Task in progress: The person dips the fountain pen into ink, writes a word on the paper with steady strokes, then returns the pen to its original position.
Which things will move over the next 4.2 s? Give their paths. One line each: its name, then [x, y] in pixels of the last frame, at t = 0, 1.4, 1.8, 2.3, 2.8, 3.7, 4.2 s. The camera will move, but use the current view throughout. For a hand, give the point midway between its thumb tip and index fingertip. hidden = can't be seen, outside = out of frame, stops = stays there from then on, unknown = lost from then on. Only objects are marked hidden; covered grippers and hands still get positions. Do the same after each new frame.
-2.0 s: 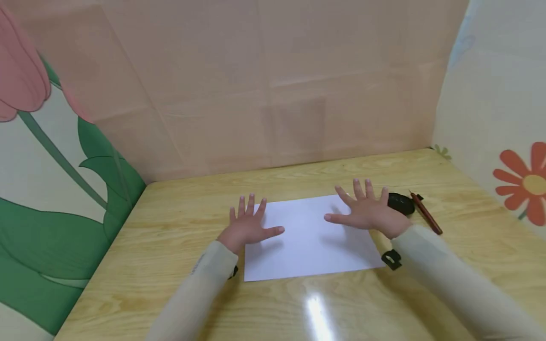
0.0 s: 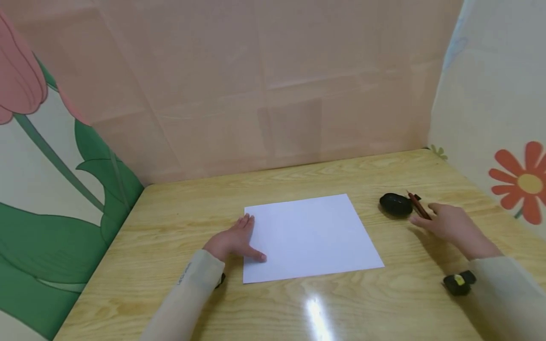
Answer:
dark red fountain pen: [423, 211] [423, 212] [423, 209] [421, 200] [421, 187] [414, 188] [411, 187]
right hand: [432, 213] [440, 231] [442, 226] [441, 207] [436, 183] [428, 183] [423, 184]

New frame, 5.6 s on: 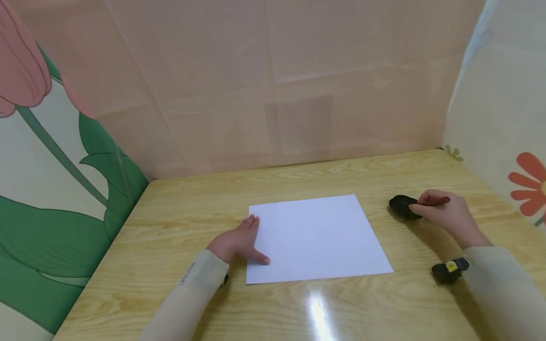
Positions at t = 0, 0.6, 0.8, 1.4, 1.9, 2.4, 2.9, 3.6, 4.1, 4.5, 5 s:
dark red fountain pen: [429, 203] [434, 206] [434, 200] [401, 186] [356, 188] [324, 196] [301, 204] [294, 210] stops
right hand: [425, 208] [426, 207] [423, 200] [386, 185] [343, 188] [314, 199] [294, 210] [289, 217] stops

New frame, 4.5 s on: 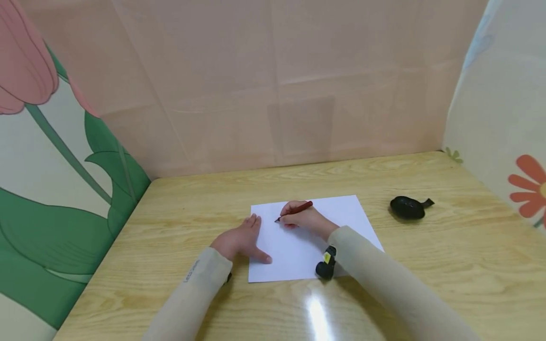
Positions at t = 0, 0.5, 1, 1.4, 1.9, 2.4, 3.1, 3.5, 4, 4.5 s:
dark red fountain pen: [294, 211] [296, 210] [303, 210] [309, 209] [319, 209] [328, 208] [345, 207] [352, 207] [359, 206] [364, 206]
right hand: [290, 219] [292, 219] [299, 218] [305, 217] [314, 216] [323, 215] [338, 214] [344, 214] [352, 213] [356, 213]

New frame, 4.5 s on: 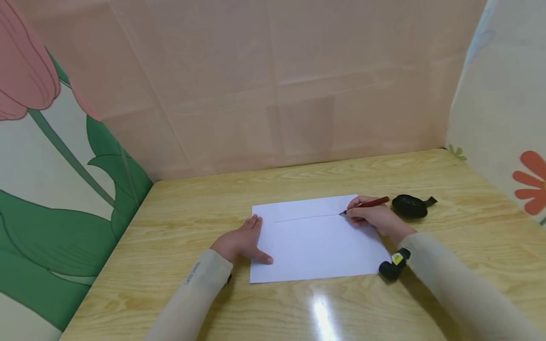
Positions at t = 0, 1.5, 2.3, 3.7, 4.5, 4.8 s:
dark red fountain pen: [365, 206] [338, 201] [330, 201] [328, 206] [323, 209] [322, 211]
right hand: [357, 212] [331, 204] [327, 204] [327, 208] [326, 212] [324, 214]

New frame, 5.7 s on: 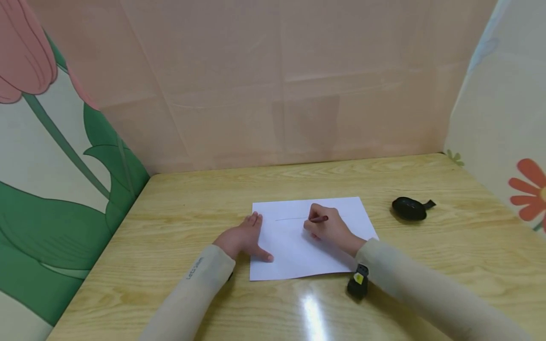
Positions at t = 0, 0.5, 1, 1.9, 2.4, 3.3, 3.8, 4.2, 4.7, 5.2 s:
dark red fountain pen: [317, 220] [313, 226] [309, 233] [303, 243] [302, 248] [297, 254] [310, 233] [322, 221] [329, 219] [327, 219]
right hand: [319, 224] [315, 230] [312, 237] [306, 246] [303, 251] [296, 257] [305, 235] [316, 220] [324, 218] [323, 218]

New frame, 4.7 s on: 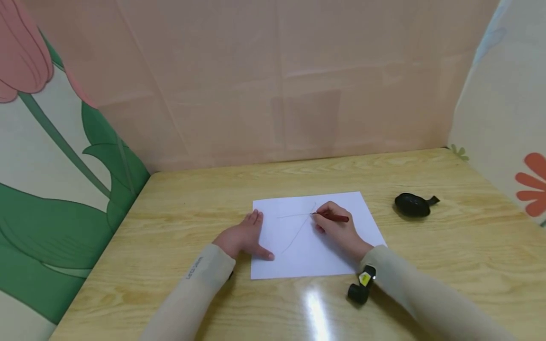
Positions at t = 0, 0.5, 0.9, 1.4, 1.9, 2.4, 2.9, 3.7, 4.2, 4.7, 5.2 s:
dark red fountain pen: [330, 217] [328, 217] [330, 218] [337, 223] [346, 227] [353, 234] [362, 238] [377, 247] [383, 251] [389, 253] [393, 248]
right hand: [325, 215] [324, 216] [326, 216] [332, 221] [338, 227] [344, 232] [352, 237] [364, 243] [369, 246] [373, 247] [380, 242]

